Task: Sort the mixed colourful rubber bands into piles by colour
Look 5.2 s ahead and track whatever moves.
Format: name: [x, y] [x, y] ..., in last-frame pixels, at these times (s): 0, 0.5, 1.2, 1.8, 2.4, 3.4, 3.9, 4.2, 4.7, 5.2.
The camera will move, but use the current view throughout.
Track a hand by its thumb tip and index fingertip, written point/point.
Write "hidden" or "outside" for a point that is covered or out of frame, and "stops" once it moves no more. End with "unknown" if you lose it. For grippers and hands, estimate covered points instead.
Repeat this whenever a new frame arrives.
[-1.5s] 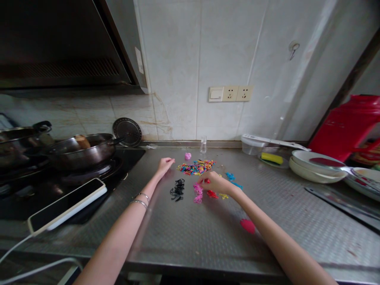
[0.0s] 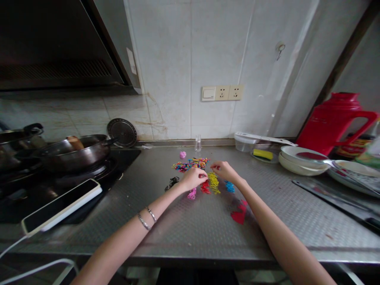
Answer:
yellow rubber band: hidden hidden hidden hidden hidden hidden [174, 167] [174, 167] [206, 173] [213, 175]
left hand: [206, 178]/[207, 178] [206, 177]/[206, 176] [175, 162]/[175, 164] [177, 163]/[176, 166] [176, 164]/[176, 168] [174, 165]/[174, 168] [173, 168]/[174, 168] [172, 168]/[173, 170] [204, 173]/[205, 175] [212, 176]/[212, 176]
right hand: [214, 169]/[210, 169] [216, 168]/[212, 168] [215, 170]/[212, 170] [207, 169]/[202, 167] [210, 164]/[205, 162] [187, 168]/[182, 167] [216, 158]/[213, 158] [216, 160]/[213, 159] [214, 161]/[209, 159] [212, 161]/[208, 160]

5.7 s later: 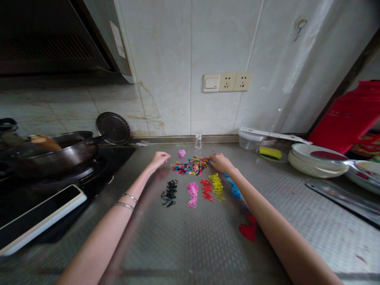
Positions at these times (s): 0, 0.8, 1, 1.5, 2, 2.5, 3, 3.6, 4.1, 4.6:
yellow rubber band: hidden hidden hidden [208, 159] [210, 157] [212, 174] [215, 175] hidden hidden hidden
pink rubber band: hidden hidden hidden hidden hidden hidden hidden [180, 170] [179, 169] [192, 174]
left hand: [170, 156]/[171, 158] [167, 159]/[168, 161] [167, 159]/[168, 161] [167, 159]/[167, 162] [166, 160]/[167, 162] [166, 160]/[167, 162] [169, 161]/[170, 162] [180, 173]/[181, 174] [179, 171]/[180, 172] [192, 175]/[192, 176]
right hand: [211, 162]/[209, 160] [210, 161]/[211, 161] [211, 160]/[211, 161] [211, 158]/[211, 159] [212, 157]/[211, 157] [210, 177]/[208, 178] [213, 177]/[209, 178] stops

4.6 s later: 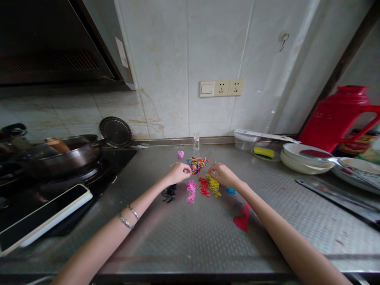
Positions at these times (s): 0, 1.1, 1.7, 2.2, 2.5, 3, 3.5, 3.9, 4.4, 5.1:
black rubber band: hidden hidden hidden hidden [204, 165] [205, 162] [172, 182] hidden hidden hidden
red rubber band: hidden hidden hidden hidden hidden hidden hidden hidden [174, 168] [182, 166]
left hand: [190, 174]/[191, 175] [165, 161]/[166, 165] [166, 163]/[166, 167] [166, 163]/[166, 167] [166, 164]/[166, 167] [166, 164]/[166, 168] [166, 165]/[167, 168] [172, 170]/[172, 171] [174, 169]/[174, 169] [183, 169]/[184, 167]
right hand: [211, 174]/[209, 175] [211, 167]/[209, 166] [206, 166]/[205, 167] [204, 168]/[205, 168] [206, 166]/[205, 166] [206, 162]/[205, 162] [175, 183]/[173, 183] [195, 160]/[193, 161] [209, 156]/[207, 158] [184, 174]/[181, 162]

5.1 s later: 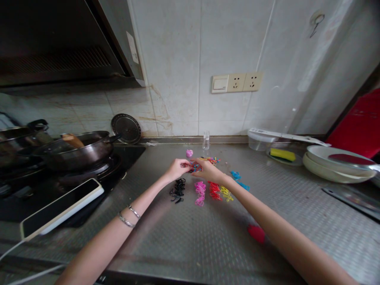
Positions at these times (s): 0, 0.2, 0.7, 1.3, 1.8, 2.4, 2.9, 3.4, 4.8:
red rubber band: [191, 165] [193, 166] [193, 169] [213, 185] hidden hidden hidden hidden hidden
left hand: [192, 168]/[193, 167] [193, 169]/[194, 168] [193, 170]/[193, 170] [212, 186]/[213, 186] [193, 164]/[194, 166] [177, 160]/[178, 161] stops
right hand: [193, 174]/[190, 161] [196, 169]/[191, 167] [210, 163]/[207, 161] [222, 162]/[218, 162] [217, 167]/[212, 166] [224, 170]/[215, 168] [224, 162]/[219, 159] [223, 164]/[217, 161] [225, 163]/[223, 158]

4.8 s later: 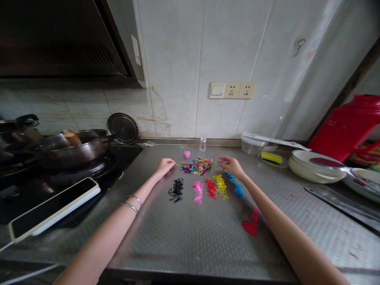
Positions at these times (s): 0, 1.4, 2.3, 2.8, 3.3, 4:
blue rubber band: [219, 162] [212, 161] [232, 175] hidden hidden hidden
left hand: [175, 163]/[176, 164] [214, 165]/[214, 165] [231, 174]/[232, 174] [206, 160]/[206, 160] [188, 167]/[188, 168] [184, 165]/[185, 166]
right hand: [220, 165]/[218, 159] [215, 163]/[213, 154] [229, 155]/[228, 148] [217, 169]/[212, 164] [213, 175]/[206, 174] [206, 174]/[205, 174]

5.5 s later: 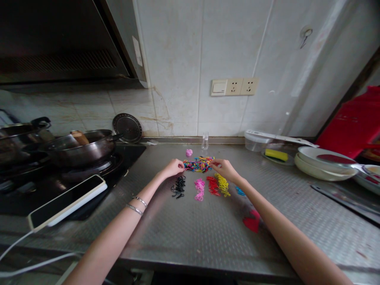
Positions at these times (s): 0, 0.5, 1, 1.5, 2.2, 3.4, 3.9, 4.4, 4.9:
pink rubber band: hidden [183, 165] [182, 163] [199, 177] hidden hidden hidden hidden hidden
blue rubber band: hidden hidden hidden hidden [211, 167] [234, 166] [229, 167] hidden hidden
red rubber band: hidden hidden hidden hidden hidden hidden [186, 166] [184, 166] [212, 177]
left hand: [185, 169]/[185, 171] [183, 166]/[183, 167] [183, 163]/[183, 164] [198, 177]/[199, 179] [183, 161]/[183, 162] [183, 165]/[183, 166] [187, 169]/[187, 167] [185, 167]/[185, 168] [210, 178]/[211, 178]
right hand: [212, 165]/[209, 165] [211, 165]/[209, 165] [211, 166]/[208, 166] [216, 167]/[211, 166] [213, 169]/[211, 168] [239, 167]/[234, 167] [233, 167]/[229, 166] stops

